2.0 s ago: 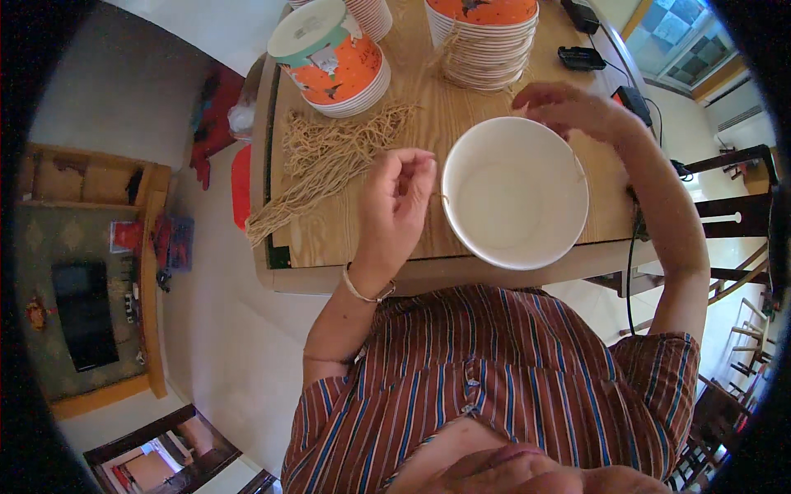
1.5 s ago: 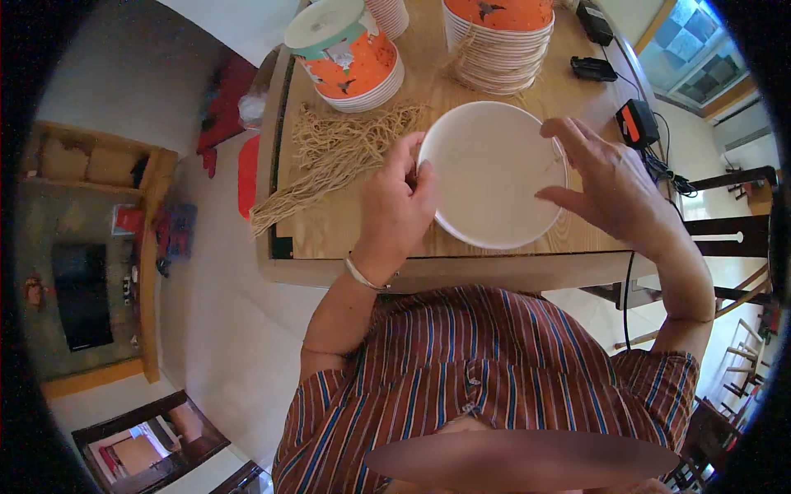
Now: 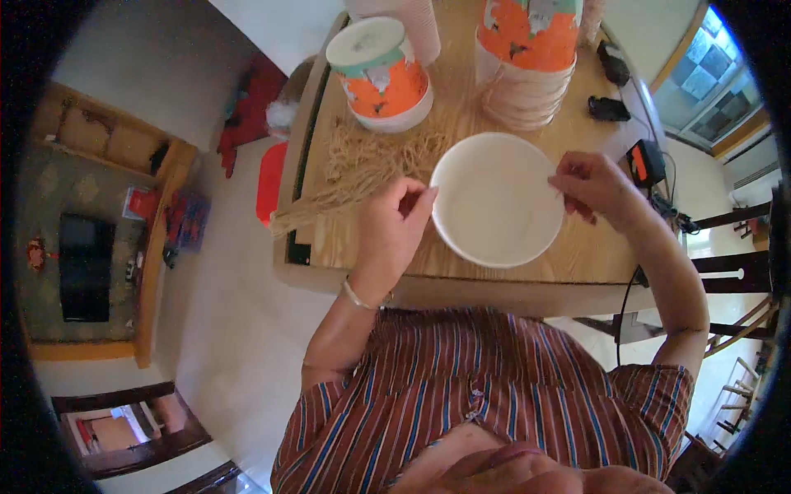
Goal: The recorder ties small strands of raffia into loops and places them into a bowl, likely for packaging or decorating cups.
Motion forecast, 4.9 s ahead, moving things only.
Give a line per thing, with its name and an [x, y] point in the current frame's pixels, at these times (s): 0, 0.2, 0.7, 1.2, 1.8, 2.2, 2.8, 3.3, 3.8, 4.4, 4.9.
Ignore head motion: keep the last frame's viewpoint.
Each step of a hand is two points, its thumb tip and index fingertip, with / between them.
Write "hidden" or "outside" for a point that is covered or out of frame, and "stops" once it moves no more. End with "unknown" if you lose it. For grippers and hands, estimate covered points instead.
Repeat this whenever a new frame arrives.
orange Halloween paper bucket with raffia handle: [497, 200] [495, 207] outside outside outside outside [527, 20] [533, 28] [535, 35] stops
left hand: [429, 193]/[423, 197] [433, 196]/[428, 202] [392, 17]/[378, 7] outside outside [492, 27]/[496, 21] [482, 57]/[490, 49] [477, 64]/[487, 55] [481, 73]/[491, 62] [470, 68]/[474, 56] [468, 71]/[478, 60]
right hand: [552, 183]/[560, 192] [544, 191]/[554, 200] [602, 14]/[598, 2] outside outside [562, 6]/outside [569, 22]/[558, 9] [577, 27]/[565, 18] [573, 46]/[565, 33] [573, 34]/[559, 27] [572, 38]/[560, 32]

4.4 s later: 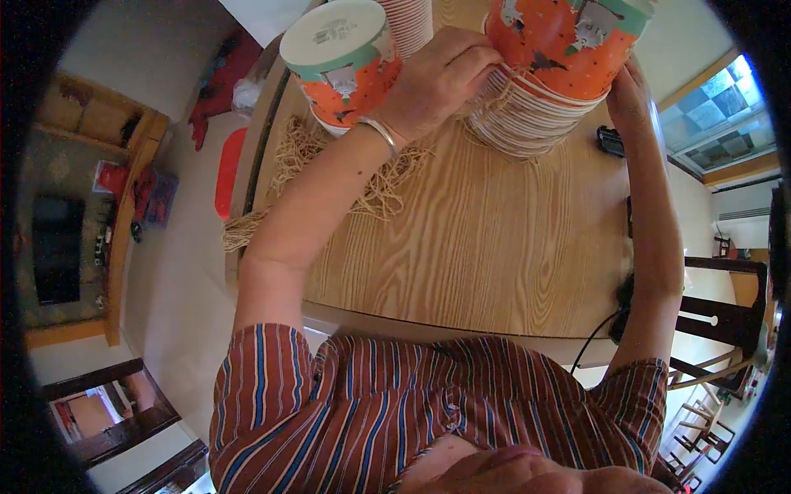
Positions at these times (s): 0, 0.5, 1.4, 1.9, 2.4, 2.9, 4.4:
orange Halloween paper bucket with raffia handle: [566, 44] [569, 44] [570, 28] stops
orange Halloween paper bucket: [342, 59] [342, 59] [342, 59] [366, 59] [364, 58] [349, 32] [339, 198]
short stack of orange paper buckets: [346, 107] [346, 107] [346, 107] [346, 107] [364, 102] [358, 75] [345, 87]
left hand: [486, 71]/[495, 59] [483, 74]/[500, 64] [389, 141]/[388, 116] [408, 49]/outside [391, 45]/outside [366, 20]/outside [226, 193]/[274, 140]
right hand: [613, 52]/[596, 40] [609, 56]/[594, 44] [688, 60]/[684, 49] [377, 210]/[373, 197] [397, 160]/[388, 129] [404, 147]/[399, 115] [415, 129]/[405, 94]

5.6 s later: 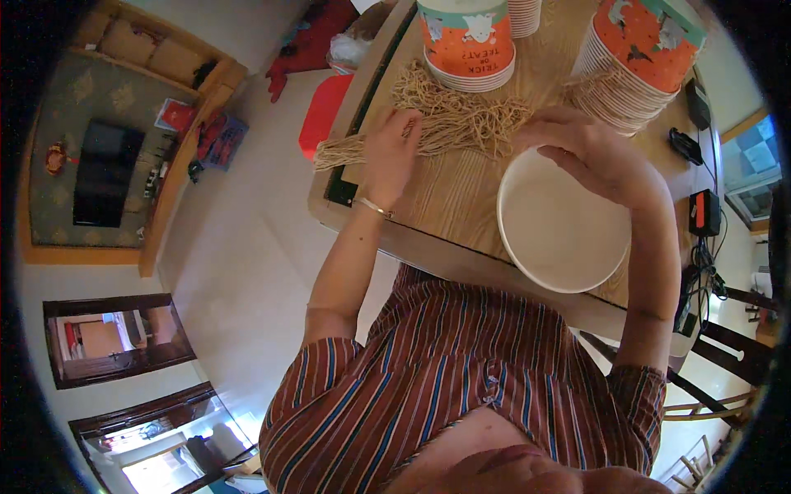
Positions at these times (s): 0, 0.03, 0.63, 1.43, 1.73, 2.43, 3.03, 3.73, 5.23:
strand of tan raffia: hidden hidden hidden [421, 59] [503, 68] [559, 140] [536, 122] [517, 113] [523, 135]
left hand: [418, 126]/[416, 117] [419, 124]/[417, 115] [432, 121]/[426, 117] [418, 44]/[414, 41] [474, 30]/[469, 26] [543, 174]/[543, 162] [540, 133]/[535, 108] [498, 100]/[503, 94] [518, 119]/[514, 143]
right hand: [549, 156]/[526, 143] [549, 156]/[525, 142] [546, 165]/[526, 143] [546, 151]/[530, 133] [544, 125]/[521, 123] [567, 86]/[541, 99] [542, 145]/[534, 126] [534, 145]/[525, 151] [535, 141]/[538, 143]

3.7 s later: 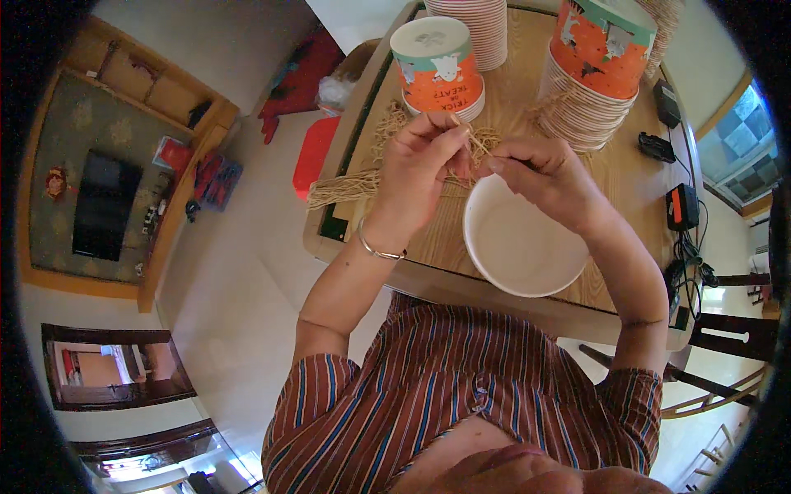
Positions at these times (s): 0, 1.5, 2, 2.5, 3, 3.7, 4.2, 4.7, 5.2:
strand of tan raffia: [477, 143] [483, 162] [504, 147] [543, 132] [494, 211] [502, 203] [488, 213] [498, 208] [488, 210]
left hand: [459, 134]/[463, 128] [477, 148]/[477, 170] [448, 140]/[450, 142] [404, 119]/[405, 124] [461, 160]/[459, 153] [480, 186]/[478, 182] [474, 203]/[471, 197] stops
right hand: [495, 169]/[489, 176] [493, 166]/[498, 167] [563, 167]/[561, 171] [675, 164]/[647, 159] [544, 185]/[541, 167] [505, 197]/[512, 190] [502, 212]/[505, 208] [499, 216]/[505, 212] [500, 209]/[504, 208]

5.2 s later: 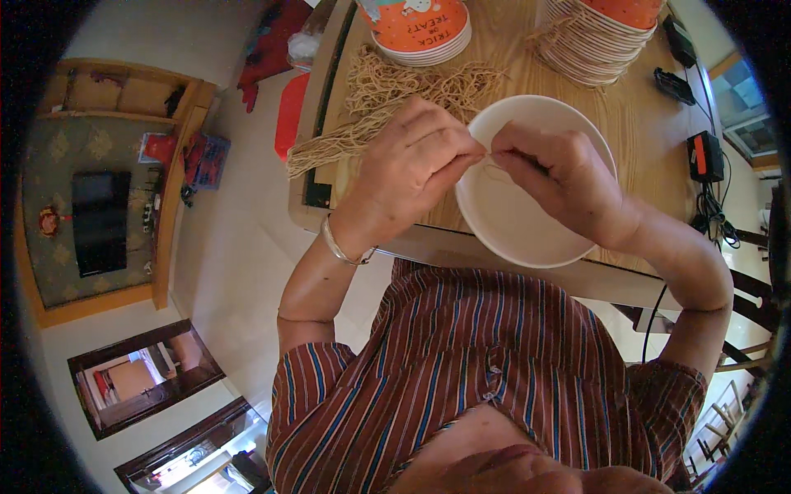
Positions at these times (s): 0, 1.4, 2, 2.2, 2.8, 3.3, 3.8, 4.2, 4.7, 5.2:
strand of tan raffia: [488, 163] [488, 190] [483, 186] [483, 185] [482, 186] [480, 186] stops
left hand: [469, 158]/[472, 149] [449, 175]/[448, 150] [448, 173]/[450, 149] [448, 173]/[449, 152] [449, 171]/[450, 154] [446, 169]/[449, 160] [447, 169]/[447, 156] [448, 176]/[453, 159] [449, 174]/[451, 159] [447, 167]/[444, 158]
right hand: [503, 162]/[507, 159] [488, 170]/[490, 184] [480, 170]/[485, 187] [476, 170]/[482, 187] [480, 170]/[478, 180] [471, 165]/[469, 175] [472, 166]/[468, 177] [473, 167]/[470, 178] stops

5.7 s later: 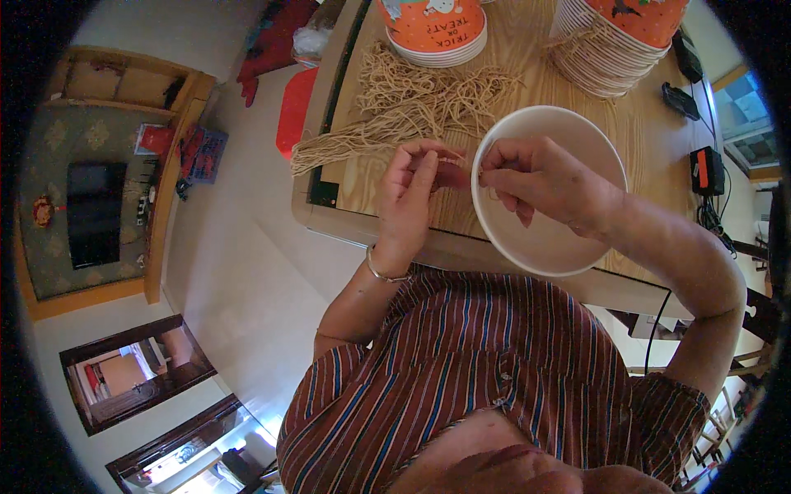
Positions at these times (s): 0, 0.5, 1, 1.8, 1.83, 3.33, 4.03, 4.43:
strand of tan raffia: [477, 174] [477, 177] [481, 179] [439, 168] [437, 167] [465, 183] [459, 183] [488, 176]
left hand: [433, 155]/[440, 146] [460, 179]/[465, 162] [459, 178]/[461, 170] [374, 141]/[372, 130] [367, 140]/[361, 125] [424, 191]/[425, 185] [438, 180]/[439, 178] [471, 175]/[475, 167]
right hand: [486, 183]/[484, 190] [485, 182]/[483, 189] [487, 190]/[484, 190] [482, 186]/[485, 196] [483, 187]/[485, 197] [508, 184]/[511, 193] [497, 188]/[495, 192] [495, 192]/[494, 194]

